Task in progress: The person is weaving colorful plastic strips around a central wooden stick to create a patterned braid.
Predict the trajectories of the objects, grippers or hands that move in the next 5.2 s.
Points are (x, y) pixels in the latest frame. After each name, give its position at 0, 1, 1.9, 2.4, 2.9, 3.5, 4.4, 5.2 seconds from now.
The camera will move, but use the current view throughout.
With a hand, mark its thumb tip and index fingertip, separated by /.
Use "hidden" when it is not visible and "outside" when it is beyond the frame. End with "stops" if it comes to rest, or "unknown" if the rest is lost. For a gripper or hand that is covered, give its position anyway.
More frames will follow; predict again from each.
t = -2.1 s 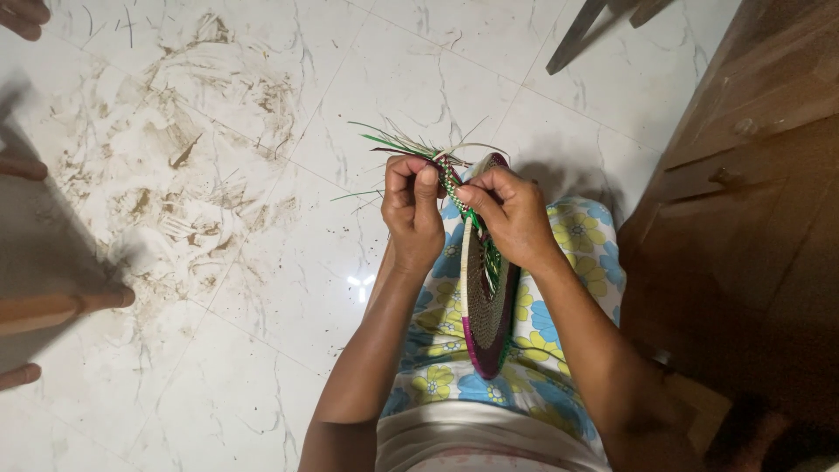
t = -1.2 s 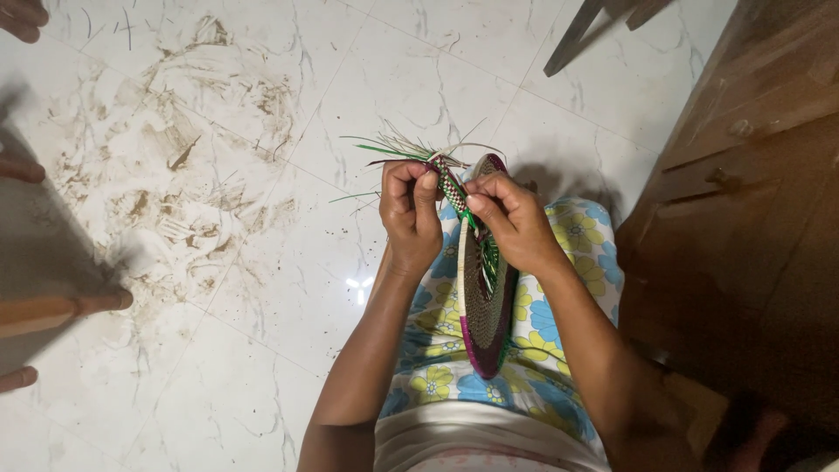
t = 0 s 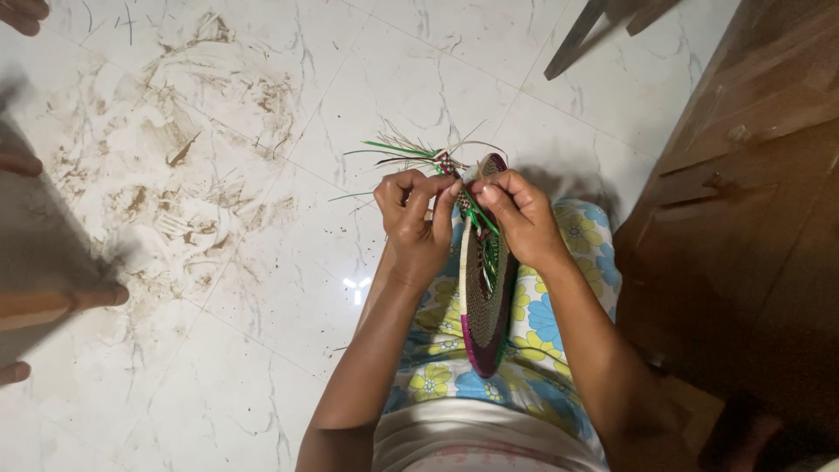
round woven piece with colorful strips: (484, 266) (505, 260) (533, 255) (541, 241) (560, 245) (550, 258) (528, 254) (525, 258)
left hand: (457, 184)/(450, 184) (512, 168)/(500, 146) (566, 158)/(567, 139) (558, 142)/(552, 113) (575, 124)/(568, 85) (563, 154)/(559, 121) (514, 120)/(522, 121) (510, 123)/(520, 125)
right hand: (486, 190)/(477, 190) (535, 173)/(537, 172) (549, 188)/(549, 198) unknown

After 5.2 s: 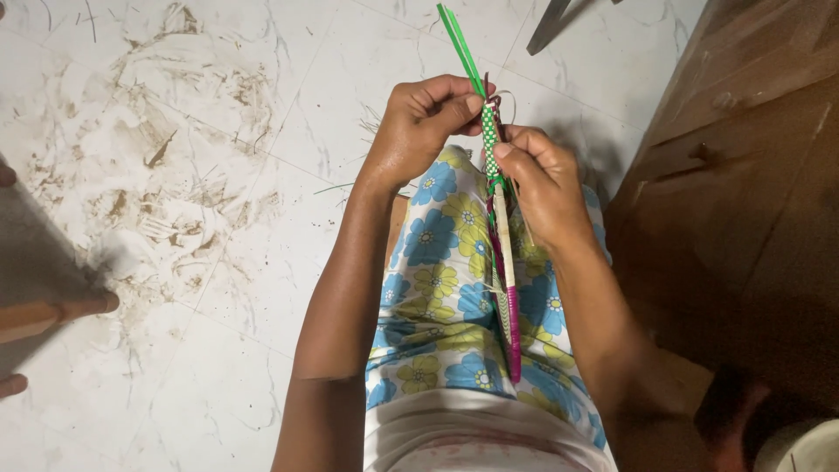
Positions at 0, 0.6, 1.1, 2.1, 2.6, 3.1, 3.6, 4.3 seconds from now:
left hand: (477, 100)/(488, 102) (485, 120)/(487, 106) (488, 120)/(493, 104) (490, 122)/(495, 114) (487, 119)/(494, 113) (480, 121)/(486, 120) (475, 128)/(479, 126) (470, 133)/(472, 129)

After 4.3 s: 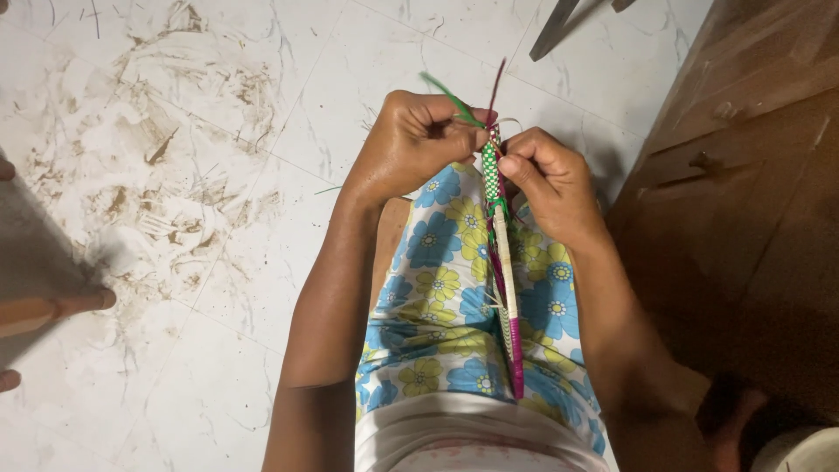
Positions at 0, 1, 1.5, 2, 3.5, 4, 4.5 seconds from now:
left hand: (480, 138)/(482, 134) (474, 139)/(478, 144) (490, 139)/(495, 138) (491, 139)/(494, 141) (474, 133)/(479, 151) (487, 130)/(482, 149) (481, 132)/(489, 140)
right hand: (502, 158)/(509, 177) (505, 156)/(510, 174) (509, 160)/(514, 178) (511, 161)/(515, 179) (508, 149)/(514, 154) stops

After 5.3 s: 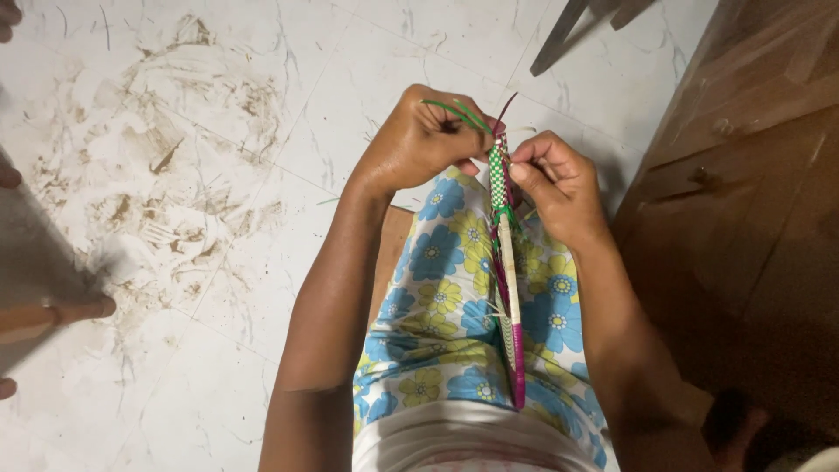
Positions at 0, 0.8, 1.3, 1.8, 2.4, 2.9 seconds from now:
round woven piece with colorful strips: (506, 269) (514, 265) (522, 260) (524, 257) (519, 254) (511, 257)
left hand: (491, 138)/(493, 148) (503, 132)/(510, 136) (509, 121)/(513, 106) (524, 265)/(510, 283) (521, 226)/(510, 234) (509, 173)/(508, 169)
right hand: (513, 167)/(519, 164) (518, 159)/(525, 168) (521, 147)/(528, 173) (518, 141)/(522, 167) (510, 144)/(515, 170) (511, 153)/(513, 174)

